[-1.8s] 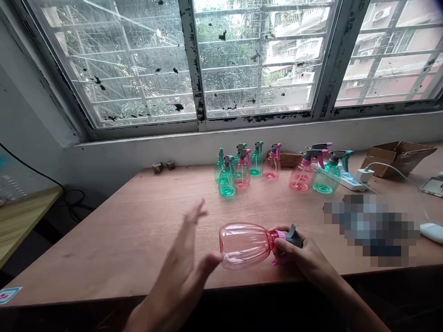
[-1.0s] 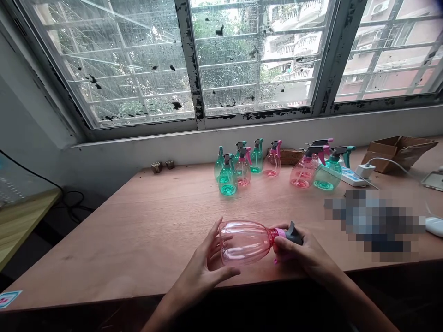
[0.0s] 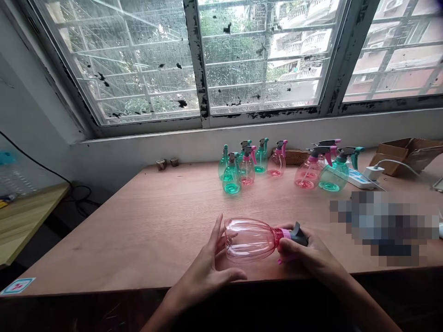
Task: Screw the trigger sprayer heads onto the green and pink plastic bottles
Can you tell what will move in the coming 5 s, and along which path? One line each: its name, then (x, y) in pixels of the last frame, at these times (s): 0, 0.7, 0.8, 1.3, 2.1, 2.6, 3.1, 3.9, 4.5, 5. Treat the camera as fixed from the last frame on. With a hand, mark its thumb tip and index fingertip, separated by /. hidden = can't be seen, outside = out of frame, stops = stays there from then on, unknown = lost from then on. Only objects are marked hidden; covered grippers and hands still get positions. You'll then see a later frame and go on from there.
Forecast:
left hand: (244, 274)/(221, 215) (239, 266)/(225, 217) (241, 271)/(223, 216) (241, 268)/(222, 216) (239, 265)/(222, 215) (240, 267)/(223, 215) (238, 260)/(227, 217) (235, 255)/(227, 217) (242, 271)/(226, 219) (240, 267)/(228, 219)

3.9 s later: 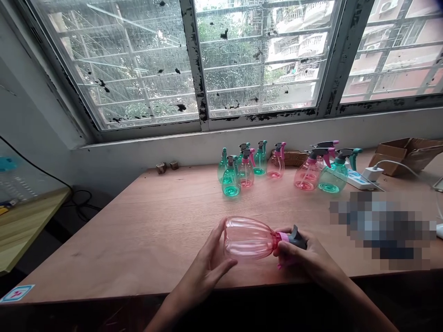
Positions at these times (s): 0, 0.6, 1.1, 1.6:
pink plastic bottle: (250, 237) (250, 243) (249, 244) (245, 253)
left hand: (234, 259)/(226, 221) (241, 276)/(225, 223) (240, 271)/(227, 223) (240, 273)/(233, 230)
right hand: (277, 242)/(273, 238) (278, 243)/(277, 243) (277, 243)/(275, 243) (274, 252)/(276, 246)

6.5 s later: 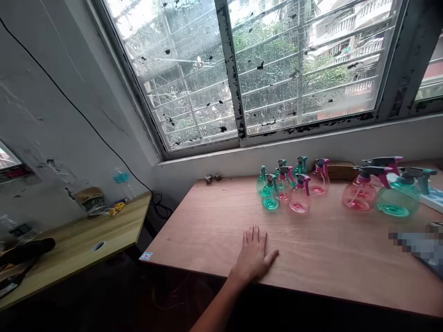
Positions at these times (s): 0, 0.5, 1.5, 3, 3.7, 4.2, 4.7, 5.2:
pink plastic bottle: (299, 200) (299, 200) (299, 200) (277, 266) (243, 221) (243, 217) stops
pink and grey sprayer head: (302, 181) (302, 181) (302, 181) (328, 275) (341, 239) (344, 239) (347, 239) hidden
green plastic bottle: (270, 199) (270, 199) (270, 199) (270, 199) (270, 199) (269, 197) (329, 308) (229, 263)
teal and grey sprayer head: (271, 181) (271, 181) (271, 181) (271, 181) (271, 181) (272, 181) (380, 297) (337, 230)

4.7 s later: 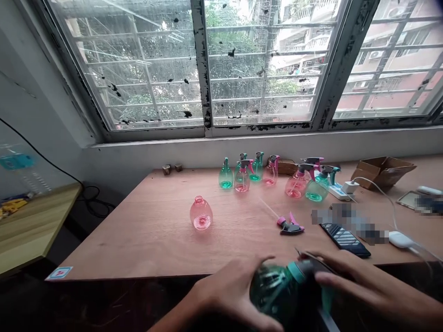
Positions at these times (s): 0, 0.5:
green plastic bottle: (274, 291) (182, 267)
teal and grey sprayer head: (311, 274) (283, 220)
left hand: (275, 327)/(276, 263) (177, 256)/(180, 244)
right hand: (313, 260)/(307, 257) (293, 229)/(278, 216)

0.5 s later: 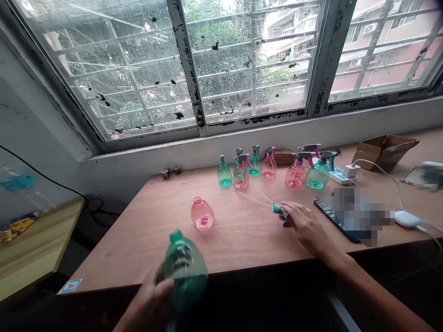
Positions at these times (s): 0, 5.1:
green plastic bottle: (186, 272) (184, 207)
teal and grey sprayer head: (282, 213) (261, 208)
pink plastic bottle: (296, 176) (258, 228)
pink and grey sprayer head: (305, 157) (280, 220)
left hand: (177, 263)/(181, 250) (258, 237)/(248, 203)
right hand: (293, 221)/(277, 210) (267, 206)/(265, 211)

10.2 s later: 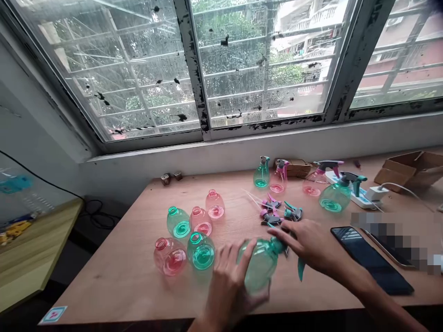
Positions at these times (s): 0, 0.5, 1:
green plastic bottle: (258, 265) (185, 257) (132, 252)
teal and grey sprayer head: (287, 242) (275, 284) (268, 220)
right hand: (271, 229)/(287, 242) (292, 328)/(270, 312) (280, 223)/(264, 212)

